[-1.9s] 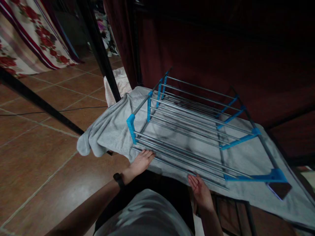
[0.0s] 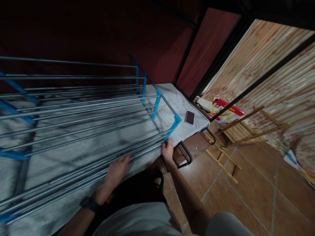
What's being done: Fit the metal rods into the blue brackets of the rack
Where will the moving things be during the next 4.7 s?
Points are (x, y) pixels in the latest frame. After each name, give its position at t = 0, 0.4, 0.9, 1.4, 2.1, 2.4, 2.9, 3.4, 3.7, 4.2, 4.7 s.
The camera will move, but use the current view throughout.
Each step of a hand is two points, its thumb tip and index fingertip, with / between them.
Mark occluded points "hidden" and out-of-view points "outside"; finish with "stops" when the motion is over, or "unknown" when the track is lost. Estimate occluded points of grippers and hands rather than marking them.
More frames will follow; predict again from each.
silver metal rod: (113, 172) (114, 171) (114, 169) (113, 170) (114, 171) (116, 173) (110, 176) (110, 176) (106, 175) stops
left hand: (129, 160)/(131, 155) (127, 160)/(130, 155) (127, 160)/(131, 155) (128, 160)/(131, 155) (122, 167)/(124, 164) (113, 174)/(118, 166) outside outside/(2, 219) outside (77, 211)/(84, 193) (80, 198)/(95, 180)
right hand: (164, 143)/(164, 139) (163, 143)/(165, 141) (164, 143)/(165, 142) (164, 143)/(165, 142) (160, 145)/(164, 144) (161, 146)/(165, 146) (161, 146)/(166, 145) (161, 146)/(164, 145) (160, 145)/(163, 142) (165, 152)/(167, 148) (146, 164)/(147, 162)

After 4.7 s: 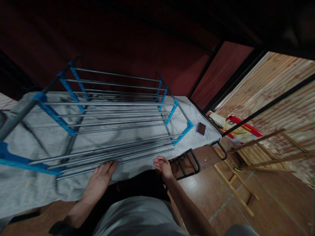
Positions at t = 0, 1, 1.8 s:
silver metal rod: (125, 162) (172, 142) (132, 171)
left hand: (105, 173)/(117, 163) (136, 181)/(138, 169) (121, 180)/(126, 175)
right hand: (158, 159)/(159, 159) (154, 161)/(151, 154) (135, 173)/(130, 170)

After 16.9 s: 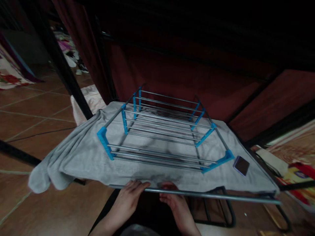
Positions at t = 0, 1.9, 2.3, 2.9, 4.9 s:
silver metal rod: (190, 193) (169, 176) (160, 175) (152, 182) (162, 187)
right hand: (166, 192)/(164, 187) (221, 176)/(217, 173) (216, 180)/(215, 181) (194, 211)/(192, 208) (192, 213)/(185, 210)

